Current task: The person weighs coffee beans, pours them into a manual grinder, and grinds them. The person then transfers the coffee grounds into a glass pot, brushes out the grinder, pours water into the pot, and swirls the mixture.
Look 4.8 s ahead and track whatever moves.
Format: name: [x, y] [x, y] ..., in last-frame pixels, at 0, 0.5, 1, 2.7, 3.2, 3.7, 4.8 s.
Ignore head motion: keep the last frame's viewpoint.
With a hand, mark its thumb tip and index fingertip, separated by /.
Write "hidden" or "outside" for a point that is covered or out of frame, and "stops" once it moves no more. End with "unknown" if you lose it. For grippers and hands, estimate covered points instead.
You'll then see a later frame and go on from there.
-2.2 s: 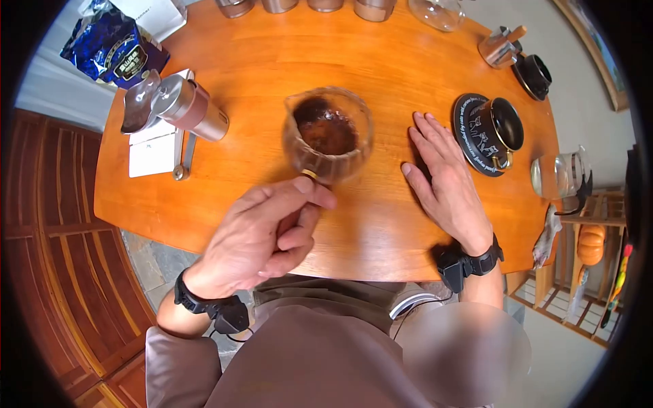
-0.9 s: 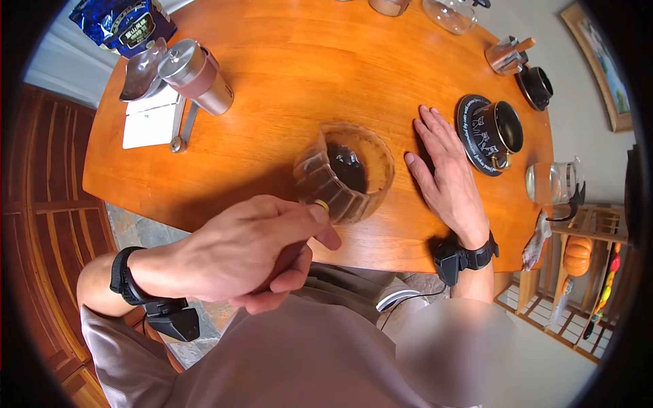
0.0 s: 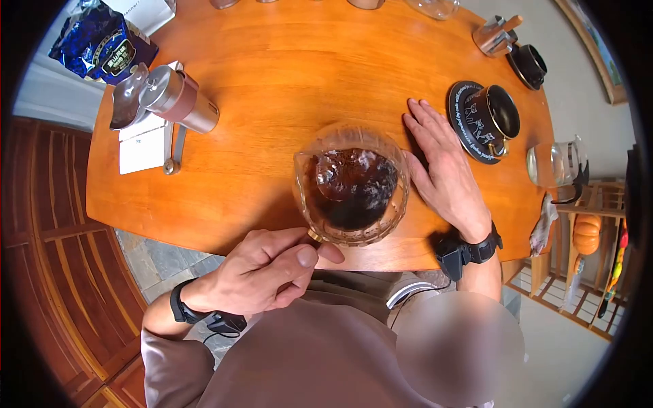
ribbed glass pot with wooden handle: [352, 186] [353, 173] [360, 174] [314, 189] [293, 175] [306, 194] [317, 194]
left hand: [314, 243]/[337, 260] [309, 223]/[343, 248] [316, 207]/[353, 247] [282, 225]/[318, 263] [265, 207]/[305, 246] [277, 238]/[309, 272] [282, 254]/[308, 265]

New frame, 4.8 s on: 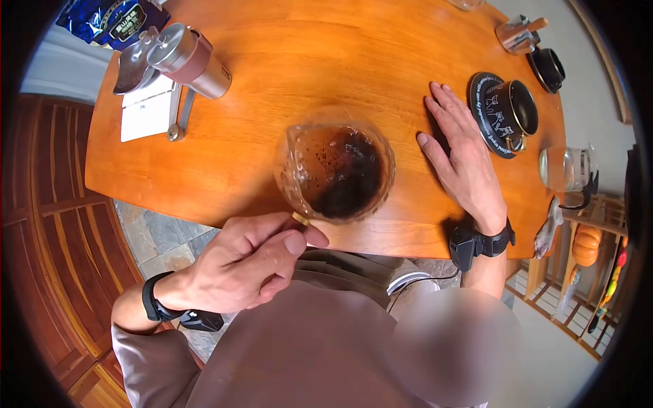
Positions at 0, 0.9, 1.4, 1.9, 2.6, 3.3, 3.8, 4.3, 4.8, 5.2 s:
ribbed glass pot with wooden handle: [335, 167] [376, 150] [375, 154] [342, 139] [337, 134] [319, 131] [350, 126] [364, 145] [395, 56] [424, 57]
left hand: [293, 229]/[318, 244] [333, 204]/[366, 230] [312, 185]/[363, 232] [278, 169]/[332, 208] [287, 165]/[328, 210] [285, 164]/[299, 212] [317, 179]/[329, 207] [336, 210]/[357, 216] [408, 119]/[408, 142] [429, 115]/[429, 133]
right hand: [427, 137]/[433, 100] [433, 136]/[440, 103] [432, 136]/[438, 104] [431, 137]/[436, 104] [431, 137]/[438, 104] [430, 138]/[437, 103] [430, 139]/[436, 102] [431, 140]/[437, 102] [428, 157]/[423, 158] [420, 161]/[405, 134]

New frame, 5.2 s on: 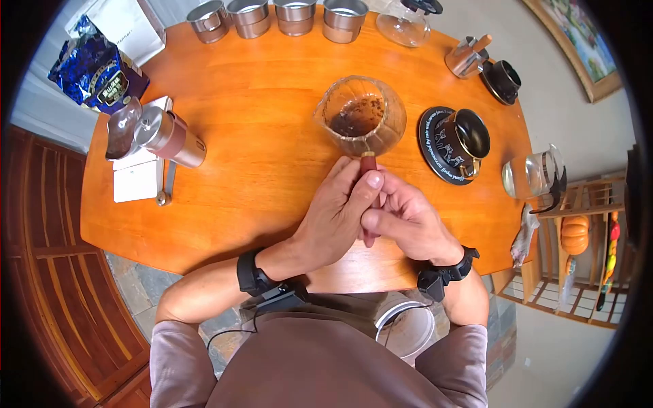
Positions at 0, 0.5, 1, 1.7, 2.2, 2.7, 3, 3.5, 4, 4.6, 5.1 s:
ribbed glass pot with wooden handle: [361, 116] [351, 100] [346, 121] [333, 135] [337, 150] [333, 152] [334, 159] [342, 147] [339, 174] [349, 167] [350, 178]
left hand: [369, 169]/[376, 182] [374, 234]/[364, 245] [370, 256]/[363, 260] [354, 309]/[354, 295] [353, 308]/[360, 290] [353, 308]/[360, 290] [353, 308]/[359, 290] [349, 313]/[356, 296] [346, 323]/[355, 309] stops
right hand: [364, 211]/[351, 188] [410, 161]/[380, 158] [419, 183]/[388, 186] [415, 193]/[374, 191] [430, 199]/[382, 202] [432, 199]/[382, 204] [426, 203]/[382, 208] [396, 199]/[403, 175] [380, 235]/[388, 209] [382, 238]/[392, 213] [375, 249]/[381, 223]

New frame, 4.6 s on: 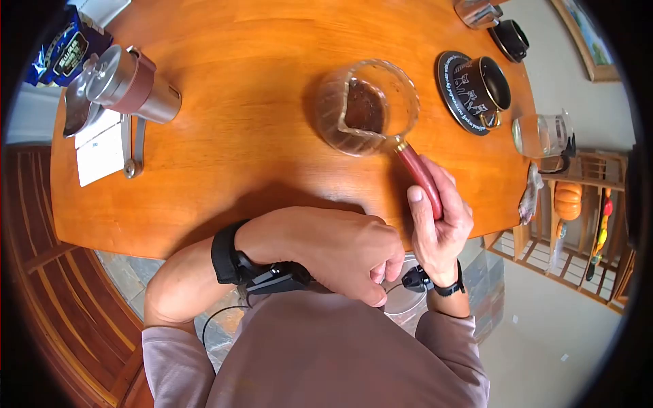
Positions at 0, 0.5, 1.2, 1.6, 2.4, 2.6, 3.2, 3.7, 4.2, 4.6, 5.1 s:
ribbed glass pot with wooden handle: [366, 107] [369, 120] [365, 117] [367, 115] [385, 128] [360, 122] [357, 134] [355, 125] [360, 128] [369, 124] [376, 129]
left hand: [374, 298]/[377, 277] [375, 302]/[375, 281] [377, 303]/[369, 289] [379, 301]/[364, 295] [367, 308]/[352, 296] [378, 310]/[357, 300] [372, 307]/[355, 303] [375, 306]/[356, 302] stops
right hand: [409, 192]/[420, 162] [401, 205]/[409, 174] [397, 205]/[409, 175] [394, 203]/[411, 173] [382, 222]/[407, 182] [384, 215]/[406, 178] [388, 218]/[412, 182] [392, 212]/[413, 179] [388, 214]/[414, 180] [388, 213]/[415, 181] [396, 211]/[420, 180]

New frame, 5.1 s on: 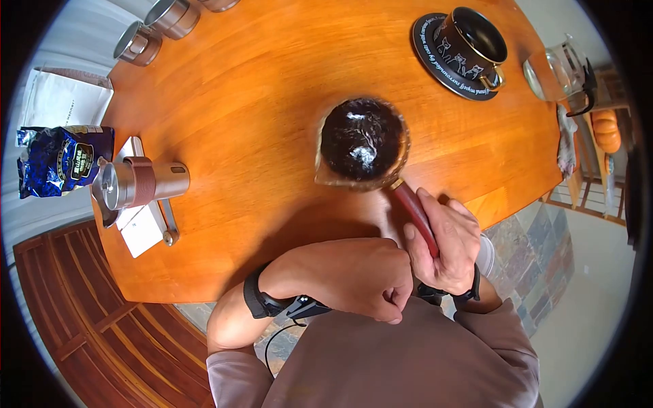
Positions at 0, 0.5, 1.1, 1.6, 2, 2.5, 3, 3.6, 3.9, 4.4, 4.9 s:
ribbed glass pot with wooden handle: [361, 143] [352, 141] [363, 131] [335, 134] [316, 121] [339, 128] [343, 129] [338, 112] [335, 123] [344, 126] [335, 123]
right hand: [407, 219]/[421, 184] [411, 217]/[419, 186] [410, 214]/[422, 181] [424, 186]/[427, 150] [451, 123]/[427, 101] [464, 133]/[447, 119] [469, 125]/[448, 116] [469, 121]/[446, 111] [463, 125]/[441, 114] [472, 119]/[445, 114] [469, 108]/[436, 102]

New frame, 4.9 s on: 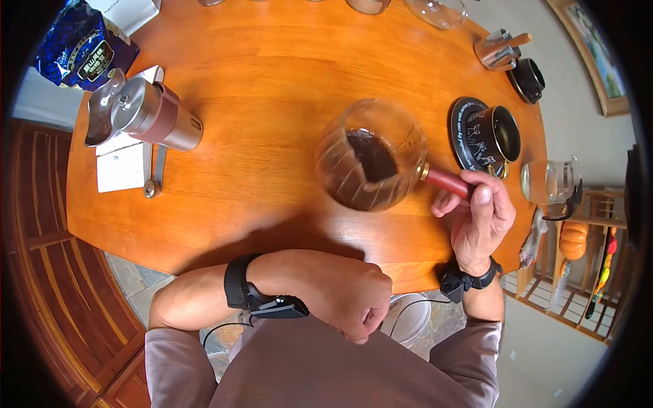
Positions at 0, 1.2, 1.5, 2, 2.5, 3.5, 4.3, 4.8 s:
ribbed glass pot with wooden handle: [371, 155] [373, 120] [364, 121] [353, 131] [354, 123] [362, 139] [391, 140] [380, 182]
left hand: [360, 335]/[354, 332] [361, 334]/[354, 332] [360, 334]/[354, 332] [361, 332]/[353, 330] [363, 333]/[354, 329] [361, 330]/[347, 324] [415, 395]/[415, 387] unknown
right hand: [483, 189]/[458, 174] [465, 171]/[434, 150] [460, 175]/[423, 151] [446, 192]/[409, 161] [435, 212]/[399, 164] [451, 203]/[396, 177] [475, 218]/[423, 191] [462, 264]/[413, 227]

